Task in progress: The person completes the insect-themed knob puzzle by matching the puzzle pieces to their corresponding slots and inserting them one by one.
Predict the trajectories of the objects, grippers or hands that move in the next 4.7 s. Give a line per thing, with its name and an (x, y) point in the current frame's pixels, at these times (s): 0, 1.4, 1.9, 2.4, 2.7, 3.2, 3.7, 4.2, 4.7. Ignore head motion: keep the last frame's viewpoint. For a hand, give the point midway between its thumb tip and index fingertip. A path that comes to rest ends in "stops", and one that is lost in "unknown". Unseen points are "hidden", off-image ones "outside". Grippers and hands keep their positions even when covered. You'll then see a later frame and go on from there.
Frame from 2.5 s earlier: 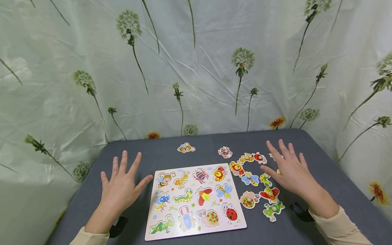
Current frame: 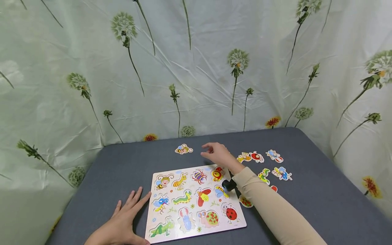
bee puzzle piece: (184, 150) (181, 149) (180, 151) (180, 151) (181, 152) (181, 153) (182, 155) (181, 160) (176, 165)
right hand: (199, 151) (180, 149) (178, 150) (179, 151) (180, 152) (180, 153) (181, 156) (180, 161) (175, 166)

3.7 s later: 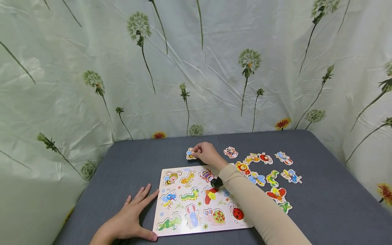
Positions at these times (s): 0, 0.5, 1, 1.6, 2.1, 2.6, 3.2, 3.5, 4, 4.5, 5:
bee puzzle piece: (191, 154) (190, 158) (185, 163) (177, 169) (172, 174) (170, 177) stops
right hand: (190, 154) (188, 159) (183, 164) (176, 169) (171, 174) (168, 178) stops

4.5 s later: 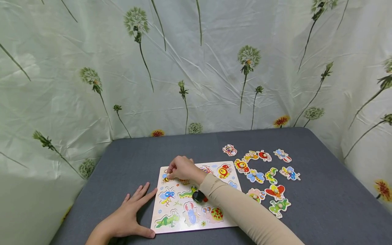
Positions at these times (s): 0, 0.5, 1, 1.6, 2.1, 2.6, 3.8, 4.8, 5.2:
right hand: (165, 178) (165, 177) (175, 167) (193, 156) (214, 150) (233, 149) (250, 158) (247, 154) (246, 153)

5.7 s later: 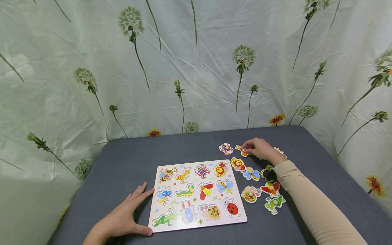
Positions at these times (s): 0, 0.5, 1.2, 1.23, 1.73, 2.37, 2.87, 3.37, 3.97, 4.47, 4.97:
orange ant puzzle piece: (243, 150) (244, 149) (240, 149) (240, 149) (232, 148) (223, 150) (215, 156) (204, 161) (193, 169) (186, 173) (182, 177)
right hand: (242, 151) (242, 149) (239, 148) (239, 148) (233, 148) (223, 151) (213, 155) (203, 160) (192, 167) (185, 172) (181, 175)

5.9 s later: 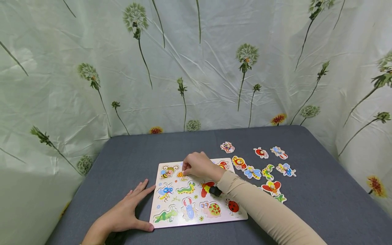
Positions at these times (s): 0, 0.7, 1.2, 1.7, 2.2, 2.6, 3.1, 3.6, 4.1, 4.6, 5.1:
right hand: (181, 175) (180, 175) (187, 167) (195, 162) (208, 152) (219, 148) (228, 147) stops

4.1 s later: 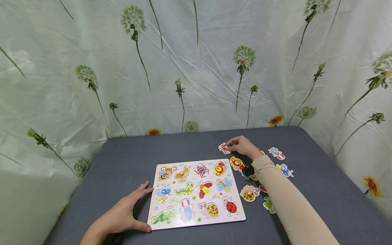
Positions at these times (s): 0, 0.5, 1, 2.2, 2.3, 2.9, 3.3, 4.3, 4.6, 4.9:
striped spider puzzle piece: (224, 148) (224, 148) (224, 148) (217, 155) (216, 156) (209, 162) (206, 166) (201, 170) stops
right hand: (226, 148) (225, 148) (224, 148) (217, 155) (216, 156) (209, 162) (206, 166) (200, 170) stops

